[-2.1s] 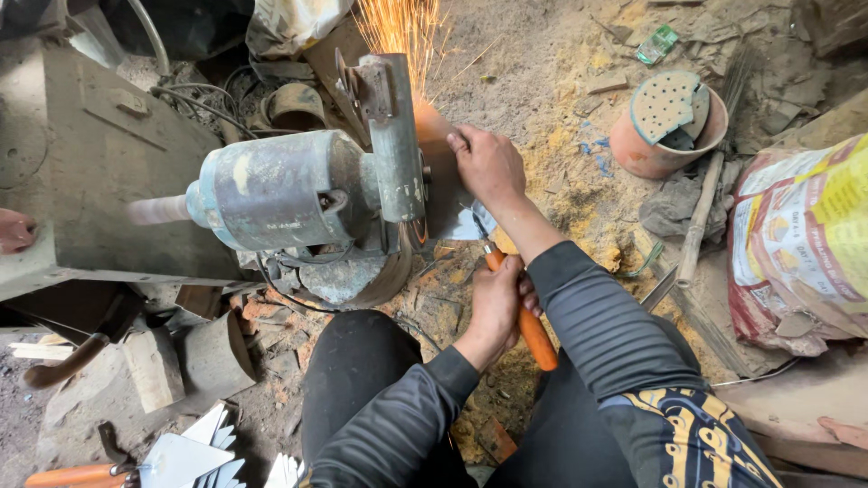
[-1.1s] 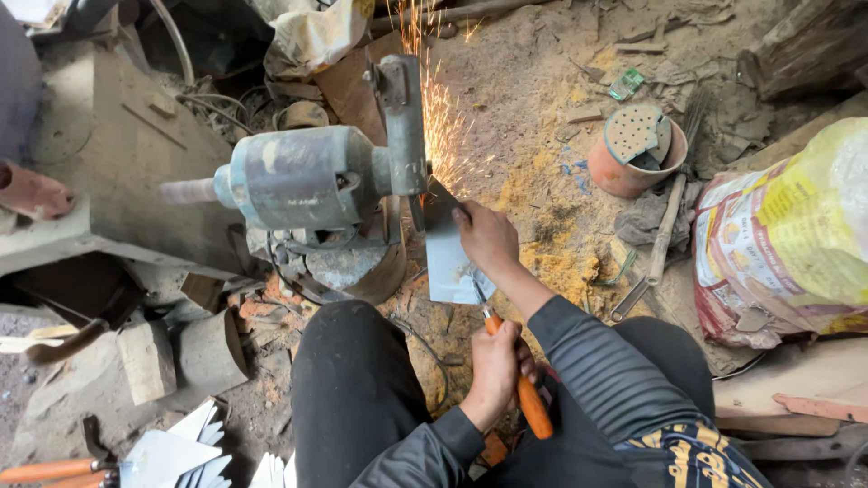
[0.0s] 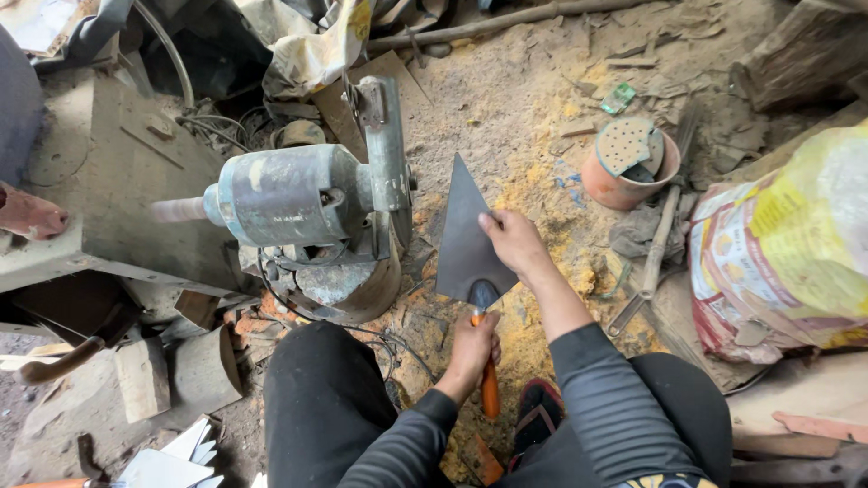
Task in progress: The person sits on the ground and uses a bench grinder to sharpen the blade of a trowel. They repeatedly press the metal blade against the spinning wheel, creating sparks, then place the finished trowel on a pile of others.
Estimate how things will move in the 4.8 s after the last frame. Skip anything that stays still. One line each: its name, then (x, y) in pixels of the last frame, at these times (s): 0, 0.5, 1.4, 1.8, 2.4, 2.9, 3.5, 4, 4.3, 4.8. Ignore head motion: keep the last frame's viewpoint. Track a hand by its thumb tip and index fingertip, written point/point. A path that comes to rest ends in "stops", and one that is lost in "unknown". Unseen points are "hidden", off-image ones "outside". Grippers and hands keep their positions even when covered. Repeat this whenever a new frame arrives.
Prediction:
steel trowel with orange wooden handle: (480, 289) (458, 236) (464, 295) (507, 368) (512, 417) (481, 364) (512, 316) (544, 230) (525, 186) (470, 155)
left hand: (499, 312)/(492, 324) (481, 255)/(487, 267) (492, 315)/(489, 327) (511, 400)/(518, 420) (490, 300)/(498, 316) (446, 267)/(454, 276) (449, 249)/(460, 260) (462, 221)/(479, 228) (456, 210)/(470, 213) (440, 199)/(454, 192)
right hand: (479, 218)/(486, 217) (436, 160)/(451, 170) (441, 216)/(456, 227) (500, 272)/(497, 286) (519, 378)/(494, 411) (491, 426)/(505, 424) (550, 362)/(559, 353) (600, 227)/(605, 226) (570, 171)/(576, 159) (496, 122)/(490, 106)

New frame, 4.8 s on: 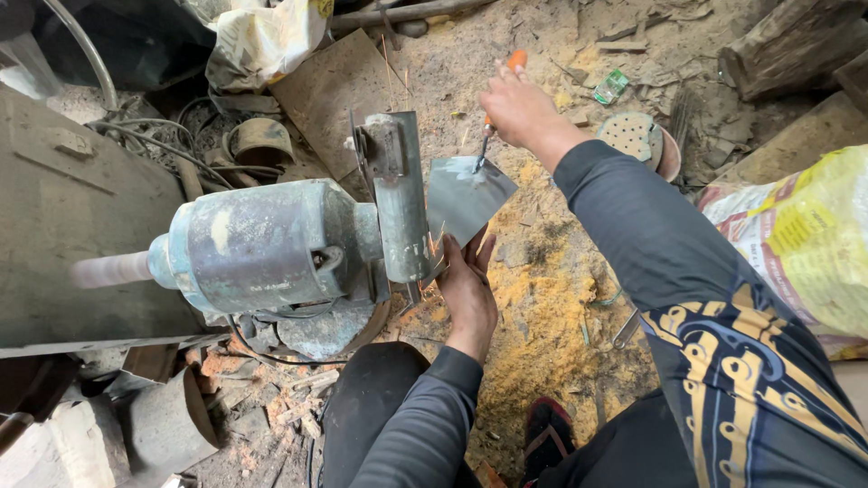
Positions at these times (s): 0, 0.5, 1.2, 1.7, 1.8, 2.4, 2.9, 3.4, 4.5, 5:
steel trowel with orange wooden handle: (476, 174) (507, 191) (544, 365) (504, 417) (504, 418) (577, 322) (542, 193) (481, 161) (463, 310) (420, 295)
left hand: (447, 239)/(461, 225) (454, 242)/(471, 237) (459, 290)/(473, 299) (449, 304)/(459, 318) (451, 305)/(459, 319) (476, 289)/(492, 299) (469, 246)/(485, 251) (459, 240)/(476, 224) (484, 404)/(454, 373) (441, 377)/(418, 355)
right hand: (502, 126)/(495, 106) (537, 151)/(540, 140) (607, 399)/(609, 390) outside/(545, 479) outside/(545, 478) (639, 343)/(639, 325) (588, 162)/(580, 152) (488, 114)/(483, 93) (529, 225)/(518, 198) (454, 181)/(436, 180)

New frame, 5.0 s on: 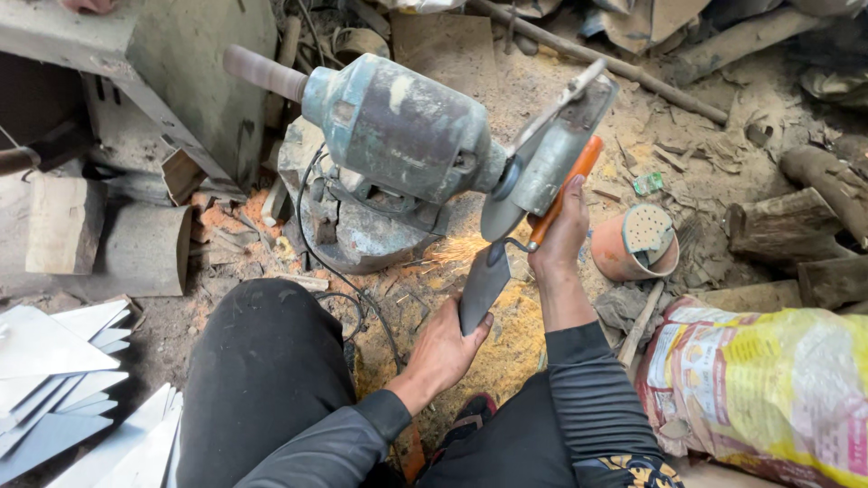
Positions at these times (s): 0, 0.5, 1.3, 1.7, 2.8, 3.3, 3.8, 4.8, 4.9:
steel trowel with orange wooden handle: (499, 249) (498, 239) (505, 241) (505, 242) (508, 237) (591, 358) outside outside outside
left hand: (489, 318)/(460, 298) (483, 301)/(460, 284) (491, 300)/(468, 282) (489, 306)/(467, 290) (506, 307)/(476, 288) (536, 449)/(492, 356) outside outside outside
right hand: (584, 179)/(559, 173) (587, 168)/(564, 155) (598, 166)/(575, 155) (595, 173)/(575, 159) (593, 168)/(572, 163) (726, 269)/(682, 251) outside outside outside

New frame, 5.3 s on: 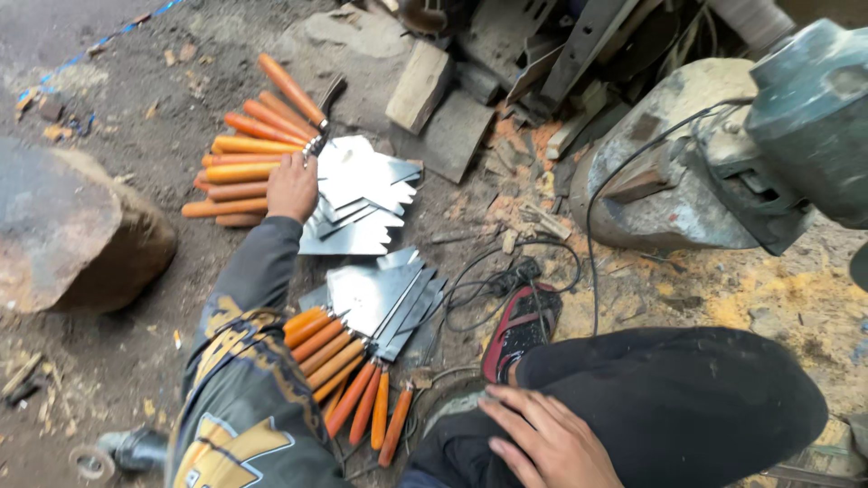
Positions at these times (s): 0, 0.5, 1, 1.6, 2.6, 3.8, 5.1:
steel trowel with orange-brown wooden handle: (319, 163) (331, 171) (423, 189) outside (779, 335) (791, 339) (807, 324)
left hand: (313, 174)/(312, 166) (336, 132)/(330, 128) (389, 186)/(378, 177) (822, 477)/(817, 451) (732, 340)/(718, 324) (738, 344)/(721, 328) (768, 362)/(741, 351)
right hand: (497, 448)/(487, 405) outside/(695, 463) outside/(748, 428) outside outside outside outside

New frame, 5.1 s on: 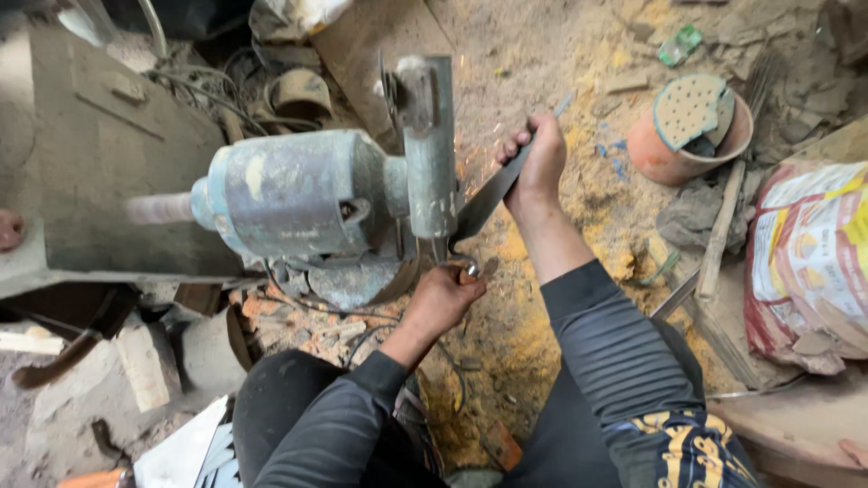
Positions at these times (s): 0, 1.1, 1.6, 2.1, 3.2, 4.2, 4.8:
steel trowel with orange-brown wooden handle: (461, 236) (493, 250) (503, 283) (481, 261) (480, 258) (520, 255) (503, 212)
left hand: (482, 281)/(466, 291) (486, 306)/(464, 300) (501, 342)/(480, 335) (465, 311)/(441, 320) (455, 303)/(436, 304) (556, 299)/(549, 316) (540, 243)/(540, 259)
right hand: (532, 113)/(531, 128) (601, 159)/(589, 164) (706, 197)/(650, 199) (611, 181)/(600, 188) (618, 177)/(600, 189) (519, 169)/(525, 170) (484, 122)/(494, 123)

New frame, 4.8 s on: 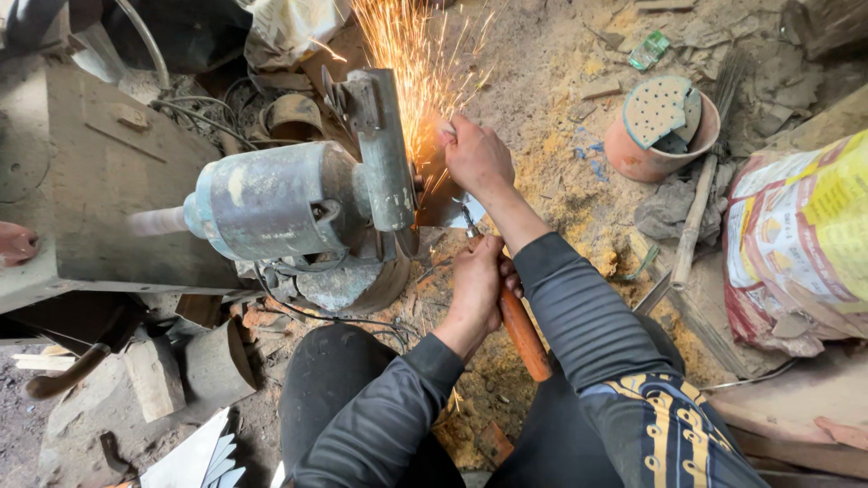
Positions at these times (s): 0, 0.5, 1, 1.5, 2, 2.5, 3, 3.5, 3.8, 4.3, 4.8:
steel trowel with orange-brown wooden handle: (464, 214) (469, 258) (491, 340) (503, 390) (504, 278) (474, 227) (476, 240) (492, 326) (502, 398) outside outside
left hand: (498, 241)/(499, 256) (508, 291)/(501, 304) (537, 387)/(535, 405) (557, 440)/(554, 459) (531, 302)/(539, 317) (501, 250)/(493, 264) (505, 264)/(498, 277) (526, 355)/(518, 370) (547, 441)/(540, 461) (493, 438)/(522, 415) (526, 320)/(575, 328)
right hand: (443, 134)/(454, 136) (446, 176)/(456, 184) (468, 263)/(477, 258) (537, 336)/(522, 319) (515, 341)/(517, 341) (489, 287)/(501, 296) (490, 300)/(508, 301) (511, 395)/(527, 390) (529, 479)/(540, 461) outside outside

